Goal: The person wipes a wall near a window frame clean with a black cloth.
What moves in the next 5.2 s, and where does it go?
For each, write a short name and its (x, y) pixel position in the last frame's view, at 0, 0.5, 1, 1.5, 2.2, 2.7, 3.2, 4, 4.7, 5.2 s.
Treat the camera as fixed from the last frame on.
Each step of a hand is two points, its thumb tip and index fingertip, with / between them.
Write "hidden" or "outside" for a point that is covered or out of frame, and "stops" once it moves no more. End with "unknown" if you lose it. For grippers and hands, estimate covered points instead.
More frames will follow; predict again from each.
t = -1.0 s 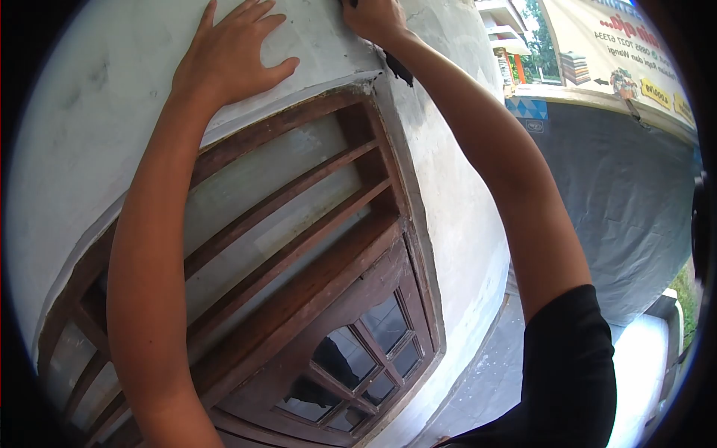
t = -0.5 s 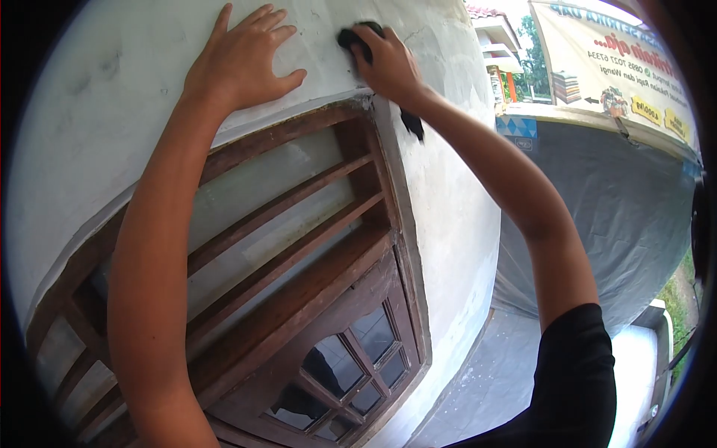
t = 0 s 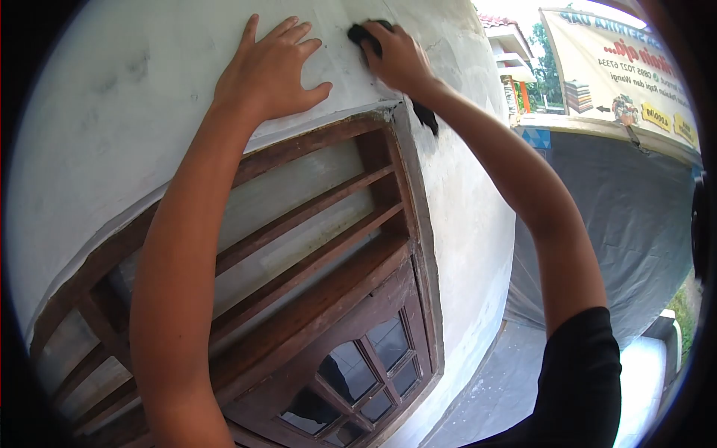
black cloth: (375, 40) (372, 21) (372, 19) outside outside outside outside (371, 18) (393, 73) (390, 68)
right hand: (362, 40)/(360, 22) outside (359, 27)/(357, 8) outside outside outside outside (362, 16)/outside (391, 80)/(393, 50) (386, 71)/(386, 43)

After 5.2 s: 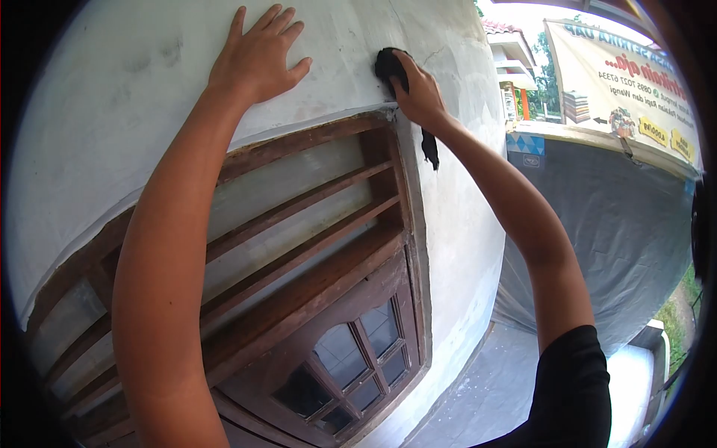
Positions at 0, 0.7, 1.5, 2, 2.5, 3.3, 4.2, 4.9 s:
black cloth: (395, 73) (393, 62) (396, 64) (372, 9) (383, 33) (380, 26) outside (384, 12)
right hand: (391, 75)/(394, 49) (389, 65)/(387, 43) (392, 68)/(391, 45) (372, 9)/outside (378, 33)/(380, 13) (376, 27)/(378, 6) outside (374, 7)/outside

